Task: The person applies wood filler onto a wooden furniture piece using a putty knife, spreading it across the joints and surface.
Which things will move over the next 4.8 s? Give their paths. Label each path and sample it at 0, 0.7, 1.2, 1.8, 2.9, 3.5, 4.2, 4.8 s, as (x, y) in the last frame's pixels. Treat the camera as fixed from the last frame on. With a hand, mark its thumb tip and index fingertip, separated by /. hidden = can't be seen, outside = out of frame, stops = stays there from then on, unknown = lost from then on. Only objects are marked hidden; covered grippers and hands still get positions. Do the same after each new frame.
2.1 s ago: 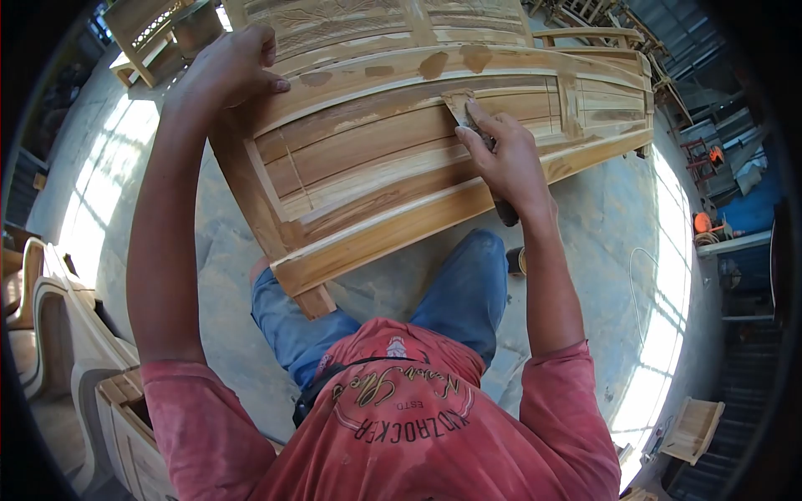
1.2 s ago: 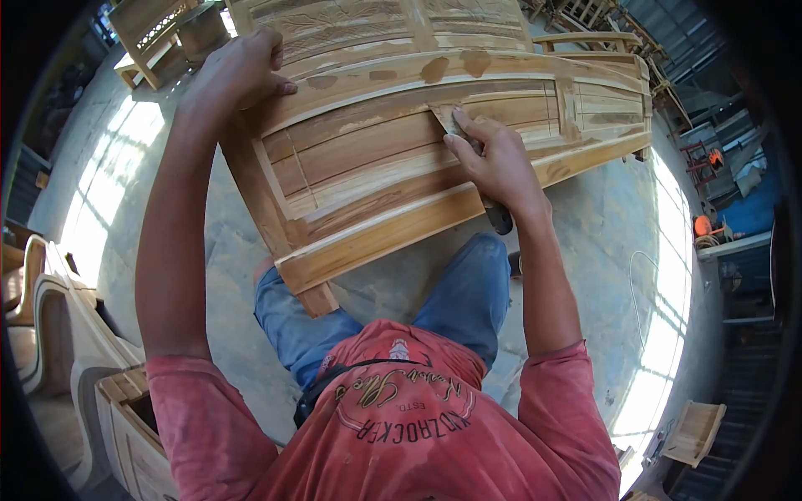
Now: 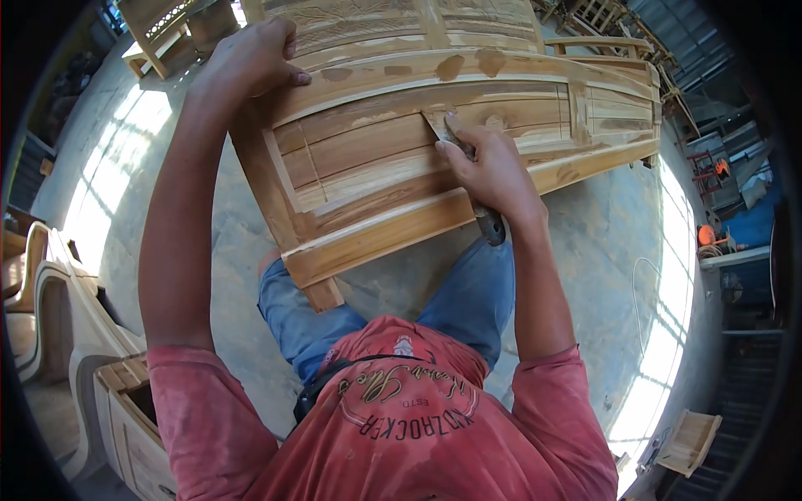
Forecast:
putty knife with dark handle: (464, 169) (503, 152) (517, 155) (465, 184) (541, 275) (549, 274) (540, 292) (550, 299)
left hand: (291, 78)/(278, 57) (290, 77)/(271, 59) (290, 76)/(272, 58) (294, 75)/(277, 58) (256, 72)/(249, 61) (244, 78)/(240, 63) (278, 82)/(264, 59) (322, 33)/(291, 27)
right hand: (452, 144)/(459, 129) (495, 132)/(500, 125) (507, 130)/(509, 130) (457, 153)/(458, 152) (545, 276)/(544, 277) (550, 275)/(546, 279) (541, 290)/(538, 292) (558, 295)/(553, 291)

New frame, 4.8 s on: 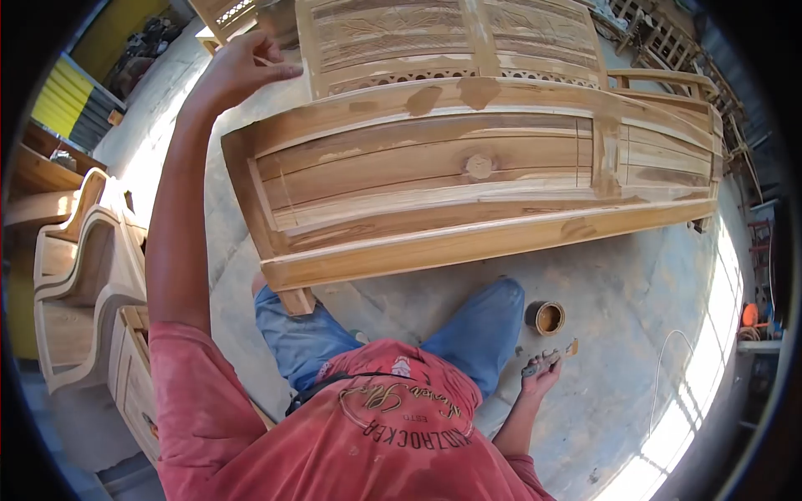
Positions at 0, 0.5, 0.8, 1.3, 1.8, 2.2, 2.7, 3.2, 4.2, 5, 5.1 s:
putty knife with dark handle: (549, 359) (602, 261) (573, 175) (586, 174) (583, 175) (587, 185) (571, 197) (553, 173) (540, 202) (508, 196) (533, 201)
left hand: (295, 72)/(269, 68) (434, 30)/(409, 48) (438, 41)/(411, 51) (431, 37)/(407, 56) (433, 42)/(408, 62) (428, 45)/(407, 61) (428, 47)/(407, 63) (427, 51)/(409, 64) stops
right hand: (559, 357)/(554, 352) (602, 268)/(594, 251) (569, 185)/(567, 156) (585, 181)/(581, 154) (583, 185)/(580, 160) (584, 175)/(588, 158) (562, 186)/(566, 162) (545, 180)/(548, 154) (530, 186)/(538, 167) (510, 188)/(522, 162) (525, 187)/(540, 168)

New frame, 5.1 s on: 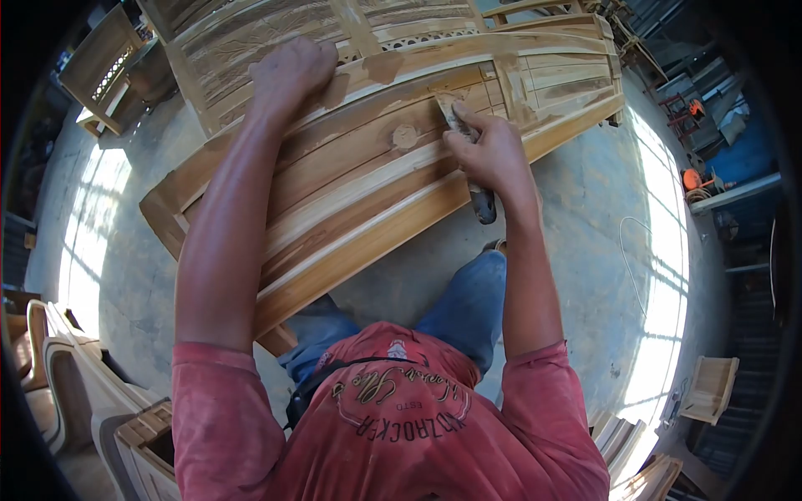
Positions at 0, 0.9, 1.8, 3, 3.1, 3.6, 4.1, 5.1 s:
putty knife with dark handle: (466, 150) (433, 172) (427, 160) (384, 167) (398, 185) (407, 177) (397, 173) (331, 245)
left hand: (324, 48)/(303, 66) (325, 49)/(310, 63) (321, 53)/(308, 66) (323, 51)/(305, 65) (323, 50)/(305, 64) (324, 51)/(305, 65) (326, 52)/(309, 62) (331, 56)/(315, 41)
right hand: (456, 140)/(461, 119) (421, 155)/(424, 144) (422, 152)/(423, 134) (378, 169)/(376, 137) (391, 173)/(390, 141) (401, 153)/(415, 145) (385, 172)/(386, 135) (318, 221)/(329, 197)

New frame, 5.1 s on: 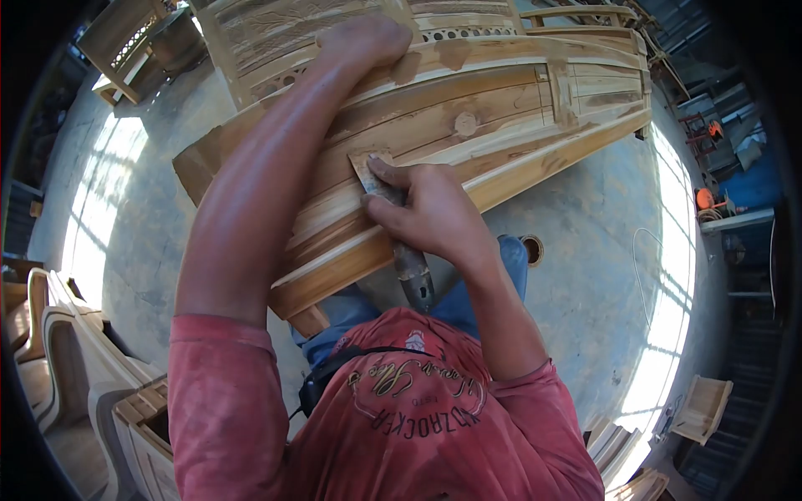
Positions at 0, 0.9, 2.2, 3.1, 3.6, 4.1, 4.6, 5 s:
putty knife with dark handle: (395, 223) (441, 186) (527, 170) (533, 96) (537, 107) (534, 111) (542, 107) (518, 98)
left hand: (407, 33)/(393, 15) (393, 28)/(370, 38) (397, 31)/(366, 38) (393, 28)/(364, 39) (393, 29)/(367, 41) (398, 28)/(369, 41) stops
right hand: (387, 196)/(394, 174) (424, 154)/(430, 127) (519, 151)/(521, 149) (530, 95)/(533, 76) (534, 84)/(531, 81) (529, 90)/(527, 84) (534, 82)/(525, 82) (521, 73)/(510, 80)

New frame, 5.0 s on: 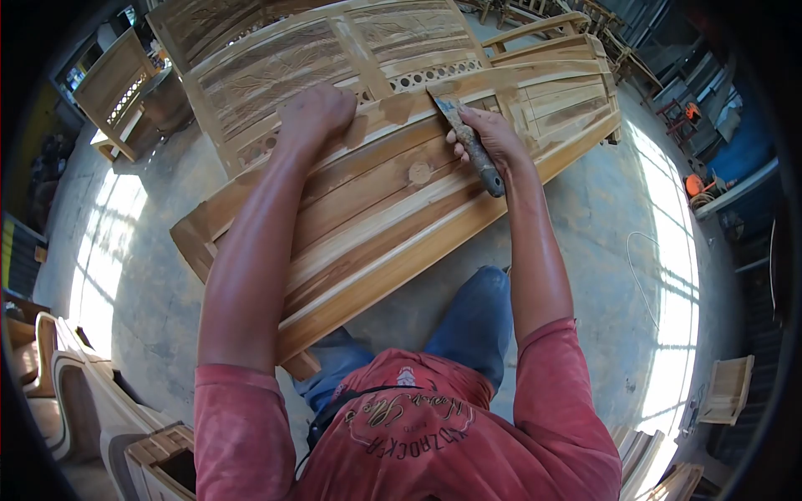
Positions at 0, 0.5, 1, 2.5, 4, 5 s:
putty knife with dark handle: (465, 138) (494, 136) (435, 149) (432, 156) (558, 287) (512, 131)
right hand: (465, 113)/(455, 121) (476, 111)/(481, 121) (428, 130)/(432, 134) (429, 139)/(436, 147) (570, 267)/(559, 265) (503, 112)/(503, 118)

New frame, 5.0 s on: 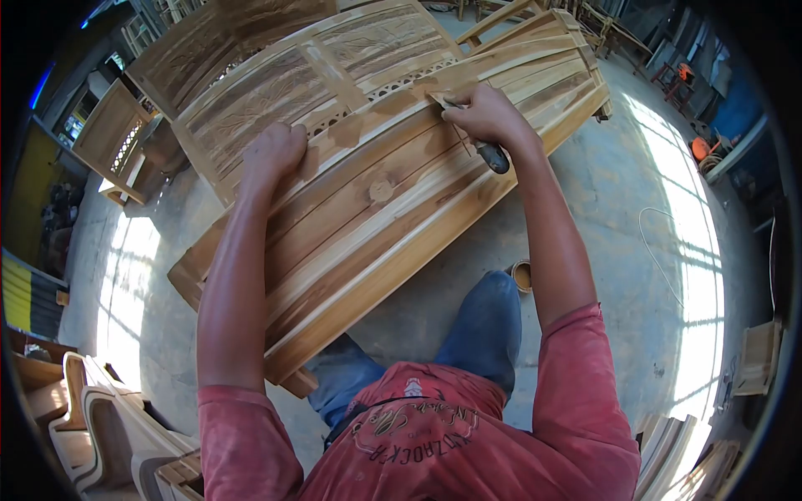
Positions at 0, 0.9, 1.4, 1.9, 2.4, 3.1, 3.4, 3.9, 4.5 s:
putty knife with dark handle: (469, 129) (469, 114) (475, 119) (467, 117) (513, 141) (545, 302) (529, 156) (463, 109) (475, 136)
right hand: (453, 111)/(458, 117) (452, 97)/(458, 103) (452, 106)/(458, 114) (438, 110)/(442, 110) (508, 124)/(518, 108) (555, 288)/(549, 287) (524, 170)/(524, 149) (468, 114)/(461, 103) (451, 125)/(460, 123)

